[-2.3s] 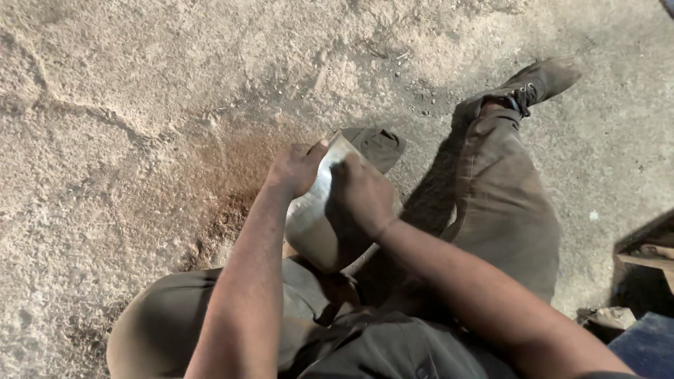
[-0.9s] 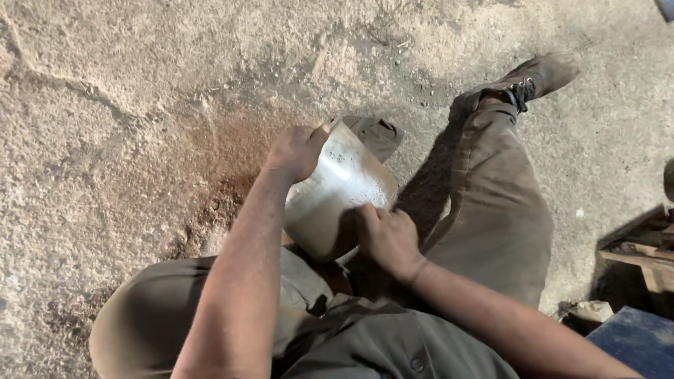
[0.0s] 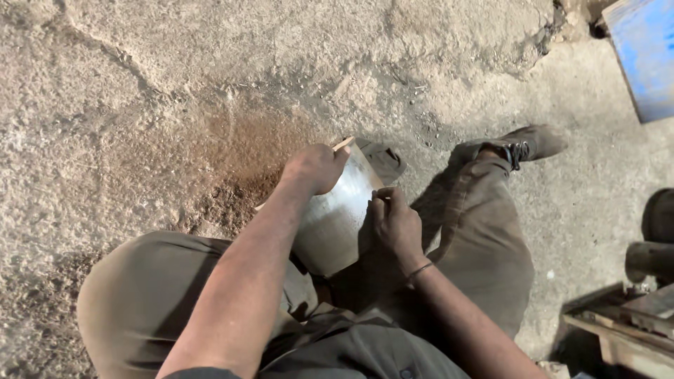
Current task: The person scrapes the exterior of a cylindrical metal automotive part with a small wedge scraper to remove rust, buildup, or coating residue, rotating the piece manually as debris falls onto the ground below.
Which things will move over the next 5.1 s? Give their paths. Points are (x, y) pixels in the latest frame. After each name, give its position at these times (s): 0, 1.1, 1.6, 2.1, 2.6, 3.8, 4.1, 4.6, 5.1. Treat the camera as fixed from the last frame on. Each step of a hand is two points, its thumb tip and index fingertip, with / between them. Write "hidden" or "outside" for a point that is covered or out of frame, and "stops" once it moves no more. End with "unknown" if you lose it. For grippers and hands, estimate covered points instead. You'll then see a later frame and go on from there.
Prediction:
small wedge scraper: (375, 195) (359, 172) (360, 167) (360, 167) (370, 168) (381, 216) (387, 186) (393, 193) (396, 197)
right hand: (376, 198)/(381, 194) (358, 180)/(365, 181) (358, 176)/(367, 178) (360, 177)/(367, 178) (368, 177)/(375, 173) (380, 212)/(386, 208) (386, 189)/(392, 193) (394, 193)/(399, 197) (395, 195)/(401, 200)

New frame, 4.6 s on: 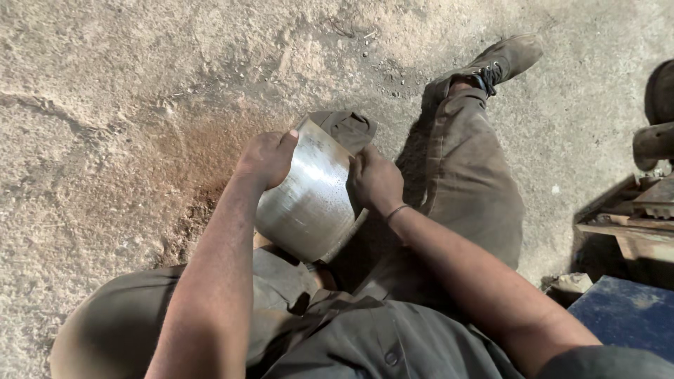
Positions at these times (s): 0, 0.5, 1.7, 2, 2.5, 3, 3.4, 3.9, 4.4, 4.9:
small wedge scraper: (353, 160) (357, 163) (352, 206) (361, 167) (363, 177) (361, 199) (349, 200) (347, 173) (355, 167) (358, 166)
left hand: (291, 132)/(286, 160) (295, 132)/(284, 154) (296, 132)/(285, 152) (294, 131)/(284, 161) (293, 133)/(282, 154) (296, 130)/(285, 160) (301, 123)/(290, 149) (300, 124)/(289, 147) (290, 123)/(286, 149) (292, 124)/(287, 149)
right hand: (353, 160)/(361, 161) (355, 161)/(363, 164) (359, 203)/(365, 195) (365, 168)/(370, 167) (362, 175)/(368, 176) (362, 191)/(370, 189) (347, 200)/(355, 198) (347, 178)/(355, 181) (354, 172)/(362, 170) (360, 165)/(367, 167)

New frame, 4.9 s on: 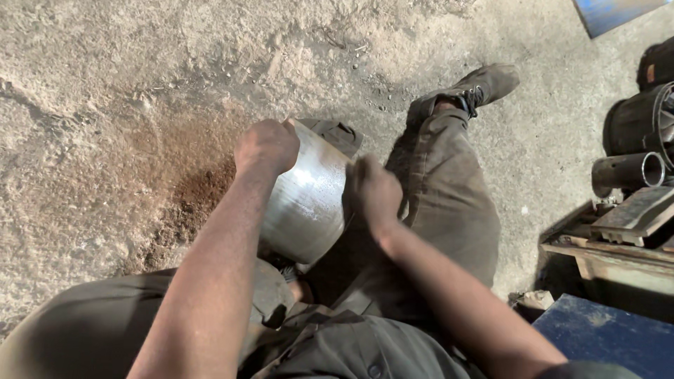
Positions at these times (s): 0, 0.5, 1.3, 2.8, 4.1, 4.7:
shiny metal cylinder: (304, 194) (302, 191) (303, 197) (283, 206) stops
small wedge scraper: (352, 167) (356, 164) (357, 174) (315, 158) (330, 196) (315, 157)
left hand: (290, 118)/(280, 144) (288, 120)/(280, 146) (292, 126)/(277, 147) (295, 129)/(285, 140) (296, 125)/(280, 142) (303, 128)/(283, 143)
right hand: (354, 167)/(360, 169) (357, 159)/(362, 165) (359, 166)/(361, 173) (318, 160)/(326, 154) (326, 191)/(336, 186) (322, 164)/(326, 151)

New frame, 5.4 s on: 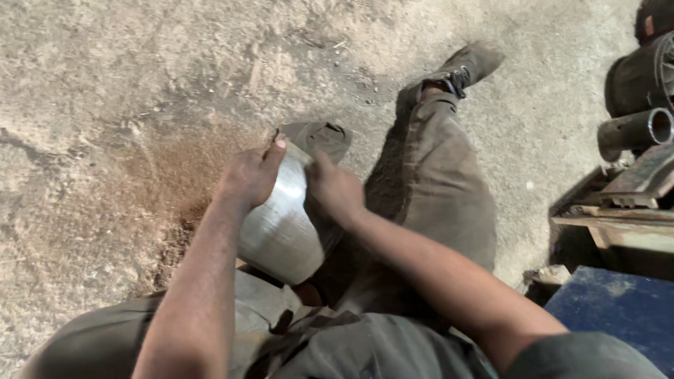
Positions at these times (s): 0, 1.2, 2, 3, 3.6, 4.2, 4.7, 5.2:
shiny metal cylinder: (284, 216) (296, 211) (289, 216) (288, 217) (288, 214) (298, 210) (295, 205) (297, 210)
small wedge scraper: (310, 165) (341, 210) (301, 152) (299, 157) (305, 176) (335, 205) (334, 193) (335, 186)
left hand: (280, 138)/(264, 157) (283, 140)/(271, 161) (290, 139)/(275, 161) (290, 139)/(275, 155) (288, 139)/(278, 162) (288, 139)/(274, 157) (287, 136)/(272, 173) (289, 140)/(275, 167)
right hand: (311, 172)/(319, 167) (336, 212)/(341, 196) (306, 161)/(311, 155) (303, 169)/(310, 163) (311, 187)/(315, 176) (334, 211)/(340, 201) (331, 194)/(337, 185) (332, 187)/(338, 175)

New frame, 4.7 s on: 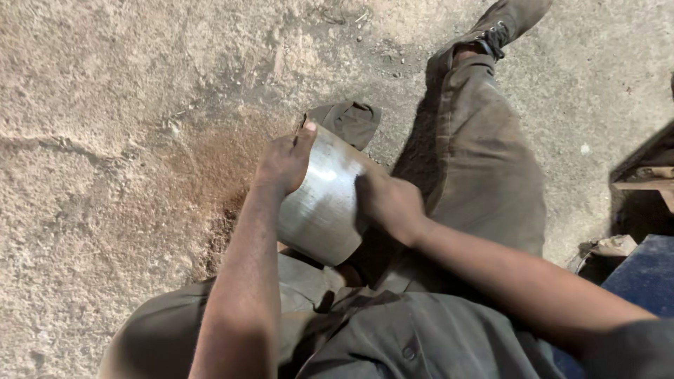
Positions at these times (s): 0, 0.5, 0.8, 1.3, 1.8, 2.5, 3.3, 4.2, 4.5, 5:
shiny metal cylinder: (325, 195) (328, 200) (327, 203) (327, 202) (327, 203) (330, 206) (328, 205) (333, 208) (330, 204) (336, 198)
gray rag: (351, 122) (351, 122) (351, 122) (351, 122) (351, 122) (351, 122) (351, 122) (351, 122) (326, 121) (339, 117)
small wedge scraper: (362, 180) (363, 172) (344, 148) (340, 143) (351, 147) (379, 181) (356, 157) hidden hidden hidden
left hand: (311, 128)/(301, 166) (313, 132)/(303, 160) (315, 131)/(304, 153) (315, 133)/(306, 161) (314, 134)/(303, 160) (317, 137)/(305, 161) (319, 136)/(307, 161) (310, 149)/(305, 170) (318, 161)/(314, 178) (326, 159)/(322, 174)
right hand: (359, 182)/(364, 172) (360, 174)/(366, 161) (346, 154)/(355, 150) (343, 150)/(352, 145) (354, 157)/(362, 151) (375, 180)/(384, 176) (355, 161)/(364, 159) (378, 149)/(378, 121) (347, 138)/(332, 137) (363, 137)/(361, 132)

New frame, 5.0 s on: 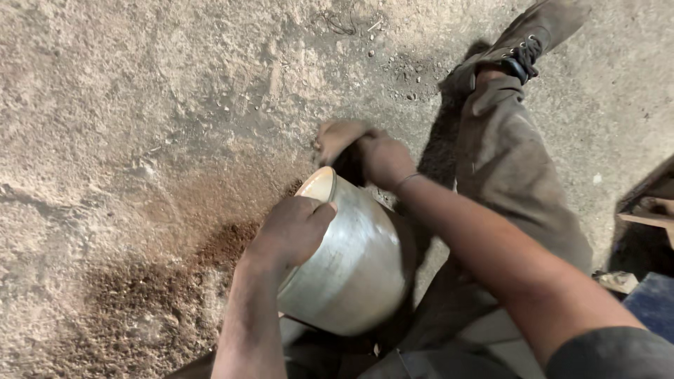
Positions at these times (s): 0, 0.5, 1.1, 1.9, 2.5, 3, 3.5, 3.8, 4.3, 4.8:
shiny metal cylinder: (341, 257) (326, 265) (347, 257) (354, 228) (346, 244) (344, 242) (340, 245) (339, 240) (337, 241) (339, 234)
gray rag: (343, 145) (385, 297) (402, 245) (431, 161) stops
small wedge scraper: hidden hidden (377, 177) (420, 195) (404, 202) (386, 225) (357, 236) (374, 266) (370, 272) (353, 272)
left hand: (330, 210)/(322, 220) (330, 170)/(316, 187) (320, 187)/(301, 208) (314, 185)/(295, 185) (311, 189)/(302, 201) (311, 180)/(304, 201) (312, 180)/(302, 192) (310, 184)/(302, 194) (309, 185)/(306, 202) (308, 177)/(302, 181)
right hand: (366, 159)/(362, 151) (396, 330)/(373, 308) (393, 184)/(388, 181) (417, 203)/(415, 182) (404, 210)/(405, 192) (393, 250)/(398, 211) (377, 253)/(370, 237) (383, 278)/(368, 270) (381, 280)/(365, 273) (372, 281)/(349, 275)

